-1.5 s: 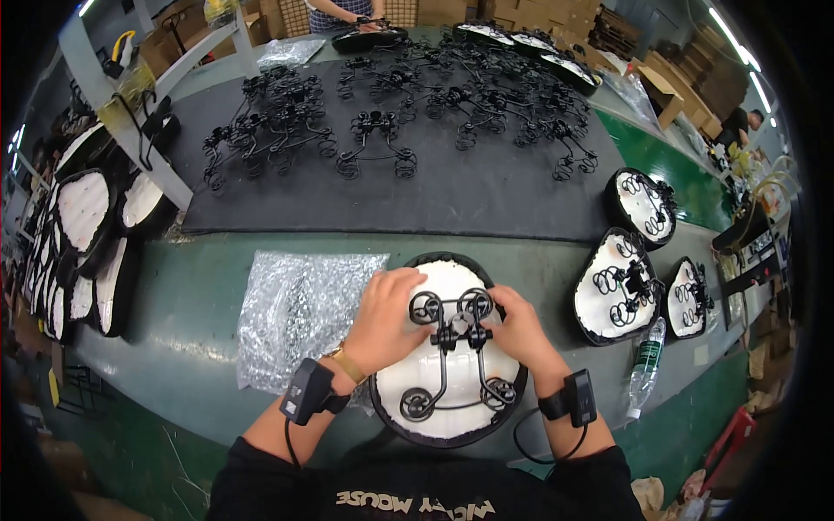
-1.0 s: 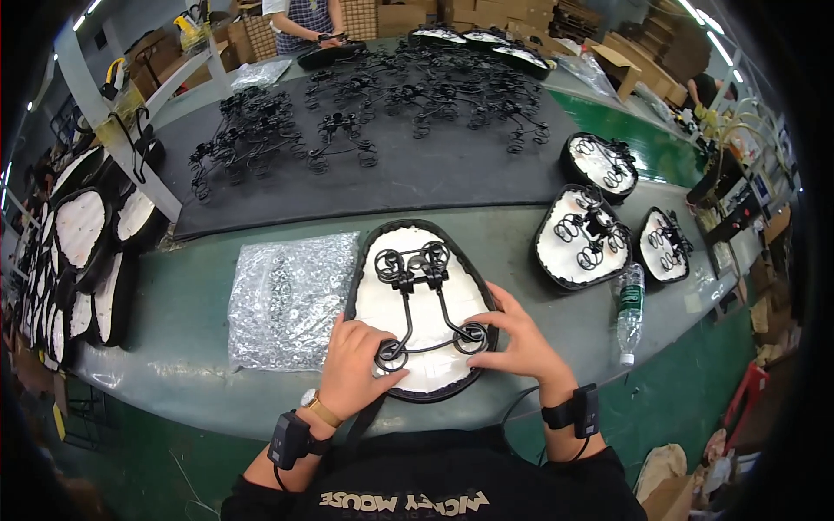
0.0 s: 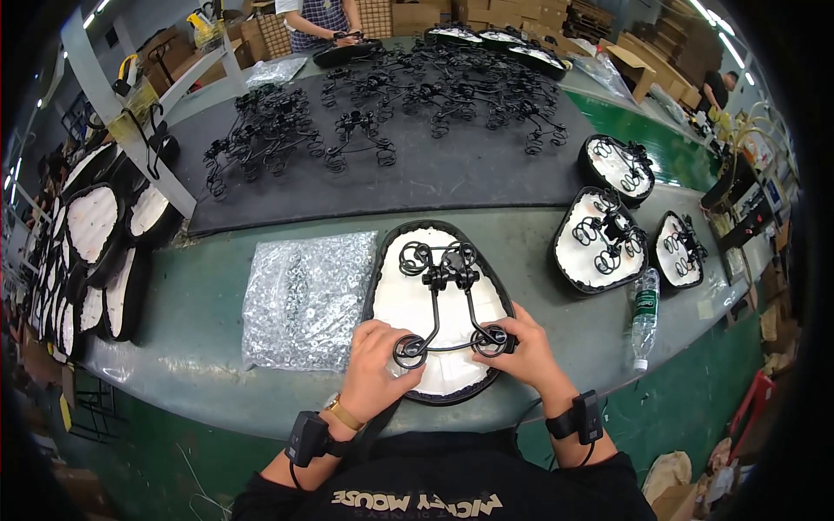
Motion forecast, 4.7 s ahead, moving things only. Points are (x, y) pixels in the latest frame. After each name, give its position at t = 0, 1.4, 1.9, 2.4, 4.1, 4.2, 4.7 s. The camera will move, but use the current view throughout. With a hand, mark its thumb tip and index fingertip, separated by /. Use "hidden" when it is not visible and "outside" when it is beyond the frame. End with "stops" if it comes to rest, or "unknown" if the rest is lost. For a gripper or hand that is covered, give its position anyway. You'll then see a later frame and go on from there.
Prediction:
black bicycle saddle with white underside: (437, 314) (437, 314) (437, 314) (437, 314) (437, 314) (437, 314) (454, 320)
black saddle spring frame: (447, 293) (437, 291) (434, 282) (433, 291) (430, 300) (429, 311) (438, 289)
left hand: (419, 365)/(412, 339) (422, 295)/(422, 257) (415, 301)/(419, 265) (413, 315)/(413, 277) (446, 359)/(415, 297) (443, 352)/(417, 292) (295, 313)/(297, 302)
right hand: (475, 360)/(485, 327) (466, 290)/(451, 251) (453, 291)/(444, 257) (451, 300)/(442, 268) (446, 308)/(452, 235) (444, 309)/(446, 253) (505, 317)/(496, 307)

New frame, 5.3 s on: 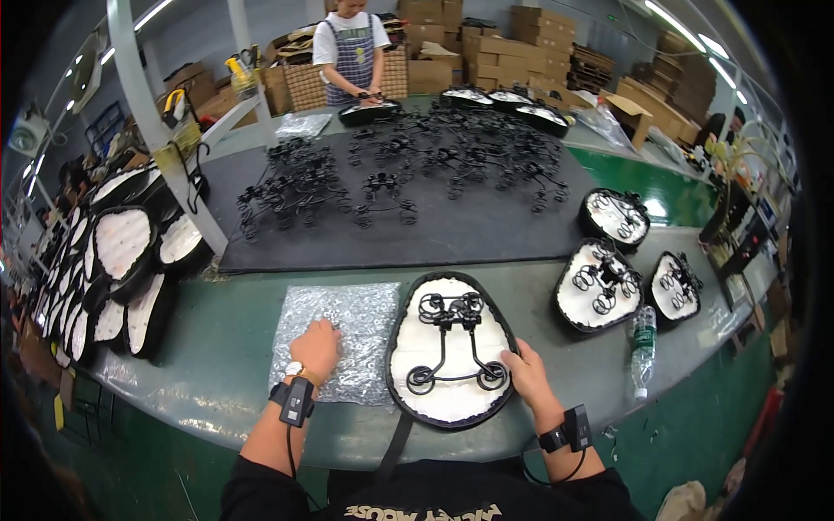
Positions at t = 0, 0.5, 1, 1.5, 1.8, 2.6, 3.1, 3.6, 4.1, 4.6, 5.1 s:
black bicycle saddle with white underside: (451, 352) (450, 338) stops
small silver nut: hidden (325, 320) (471, 423) (505, 398) (510, 402) (511, 387) (518, 348) hidden hidden hidden hidden
left hand: (338, 333)/(325, 331) (319, 319)/(323, 324) (467, 420)/(473, 424) (371, 397)/(382, 399) (319, 352)/(328, 352) (283, 343)/(266, 330) (368, 374)/(364, 356) (480, 406)/(479, 356) (475, 409)/(480, 358) (485, 404)/(486, 355) (486, 399)/(484, 355)
right hand: (504, 353)/(503, 339) (502, 337)/(505, 324) (474, 428)/(475, 422) (505, 404)/(508, 401) (514, 405)/(517, 403) (514, 389)/(518, 388) (516, 354)/(520, 347) (493, 370)/(498, 363) (488, 363)/(491, 353) (484, 360)/(489, 350) (489, 377)/(491, 352)

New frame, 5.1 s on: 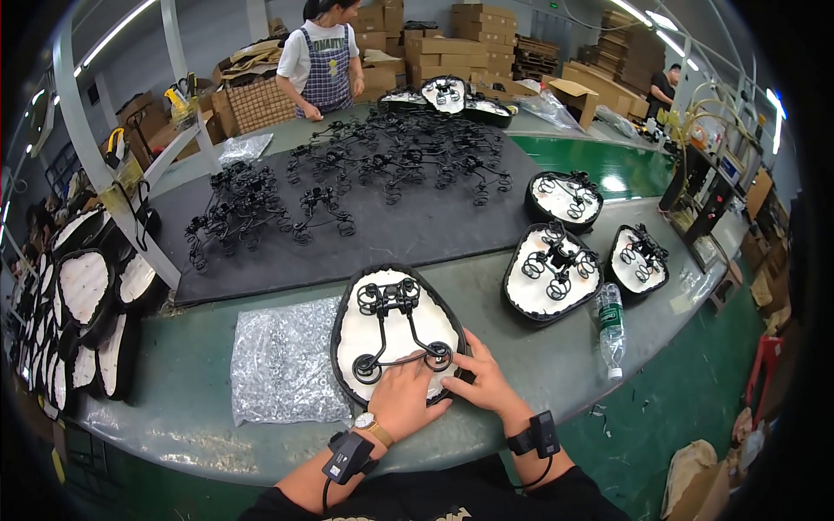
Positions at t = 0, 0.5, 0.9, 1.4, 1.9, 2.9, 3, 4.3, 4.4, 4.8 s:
left hand: (447, 401)/(437, 357) (449, 403)/(437, 363) (449, 401)/(440, 360) (448, 399)/(437, 358) (440, 399)/(432, 354) (286, 380)/(285, 371) (276, 374)/(275, 366) (357, 400)/(353, 394) (360, 391)/(355, 386) (363, 385)/(358, 381)
right hand: (447, 379)/(445, 353) (443, 390)/(443, 359) (449, 395)/(451, 363) (449, 394)/(448, 367) (446, 391)/(449, 364) (441, 408)/(443, 405) (427, 415)/(430, 413) (392, 396)/(388, 387) (394, 392)/(390, 379) (386, 389)/(381, 376)

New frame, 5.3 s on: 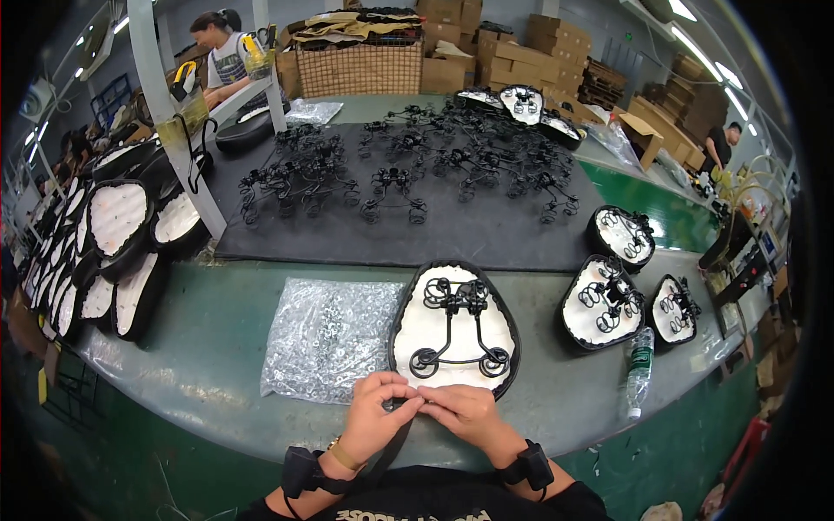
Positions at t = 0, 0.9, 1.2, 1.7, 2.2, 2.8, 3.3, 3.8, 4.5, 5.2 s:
black bicycle saddle with white underside: (455, 333) (455, 333) (458, 337) (462, 333) (471, 323) (467, 320) (466, 328) (455, 328) (452, 333) (453, 340)
left hand: (418, 405)/(414, 398) (419, 408)/(415, 402) (421, 409)/(412, 367) (428, 410)/(423, 370) (444, 404)/(436, 366) (449, 401)/(440, 363) (443, 405)/(433, 369) (441, 411)/(419, 364) (426, 411)/(415, 361) (413, 387)/(381, 357)
right hand: (425, 403)/(426, 390) (438, 400)/(438, 390) (436, 382)/(438, 373) (428, 366)/(446, 344) (443, 350)/(445, 349) (468, 372)/(462, 358) (445, 386)/(442, 358) (423, 397)/(426, 363) (417, 408)/(421, 371) (455, 266)/(450, 256)

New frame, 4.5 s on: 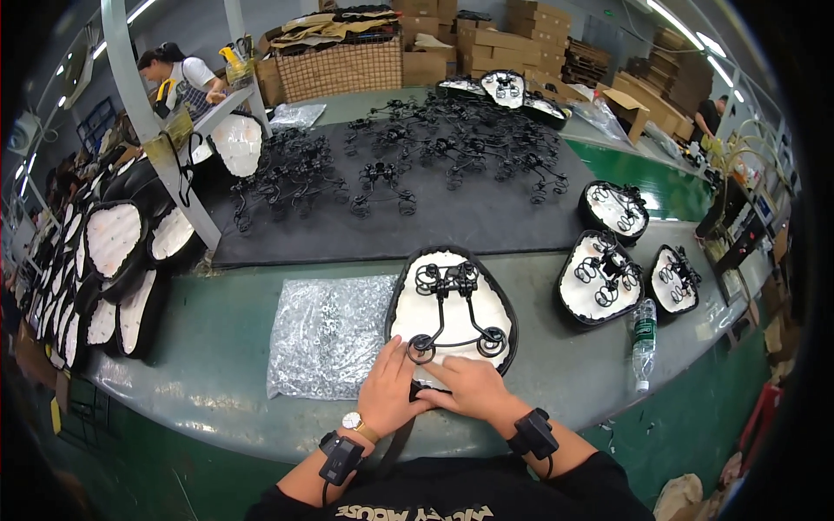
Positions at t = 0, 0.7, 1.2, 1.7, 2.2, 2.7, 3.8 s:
black bicycle saddle with white underside: (451, 319) (455, 326) (510, 357) (483, 318) (456, 320) (458, 313) (454, 311)
small silver nut: hidden hidden hidden hidden (480, 391) (492, 354) hidden
left hand: (432, 398)/(416, 349) (417, 376)/(383, 349) (418, 325)/(416, 306) (329, 326)/(329, 322) (457, 399)/(455, 376) (477, 398)/(476, 359) (488, 394)/(483, 339)
right hand: (422, 396)/(423, 359) (450, 252)/(444, 243) (588, 328)/(580, 327) (509, 372)/(506, 359) (488, 394)/(490, 381) (495, 363)/(499, 352) (482, 346)/(488, 335)

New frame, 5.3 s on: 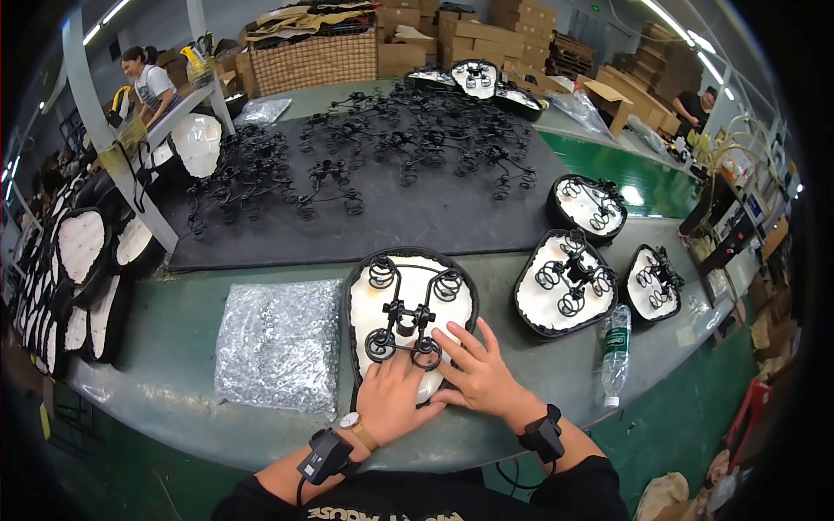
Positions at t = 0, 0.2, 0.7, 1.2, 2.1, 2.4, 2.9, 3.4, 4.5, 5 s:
black bicycle saddle with white underside: (410, 320) (409, 320) (409, 322) (421, 324) (403, 322) (403, 322) (403, 322) (406, 316) (434, 309) (448, 308)
small silver nut: hidden hidden hidden hidden (364, 419) (384, 435) (381, 359) hidden hidden hidden
left hand: (436, 403)/(430, 353) (434, 402)/(425, 354) (432, 404)/(418, 351) (350, 386)/(346, 371) (357, 420)/(366, 422) (377, 433)/(384, 432) (381, 370)/(376, 365) (387, 359)/(382, 353) (401, 339)/(398, 338) (417, 344)/(414, 341)
right hand: (435, 395)/(438, 366) (435, 397)/(438, 368) (431, 394)/(436, 364) (442, 393)/(445, 373) (374, 426)/(365, 416) (391, 435)/(380, 428) (402, 369)/(401, 357) (402, 360)/(400, 352) (400, 366)/(409, 329) (420, 365)/(430, 333)

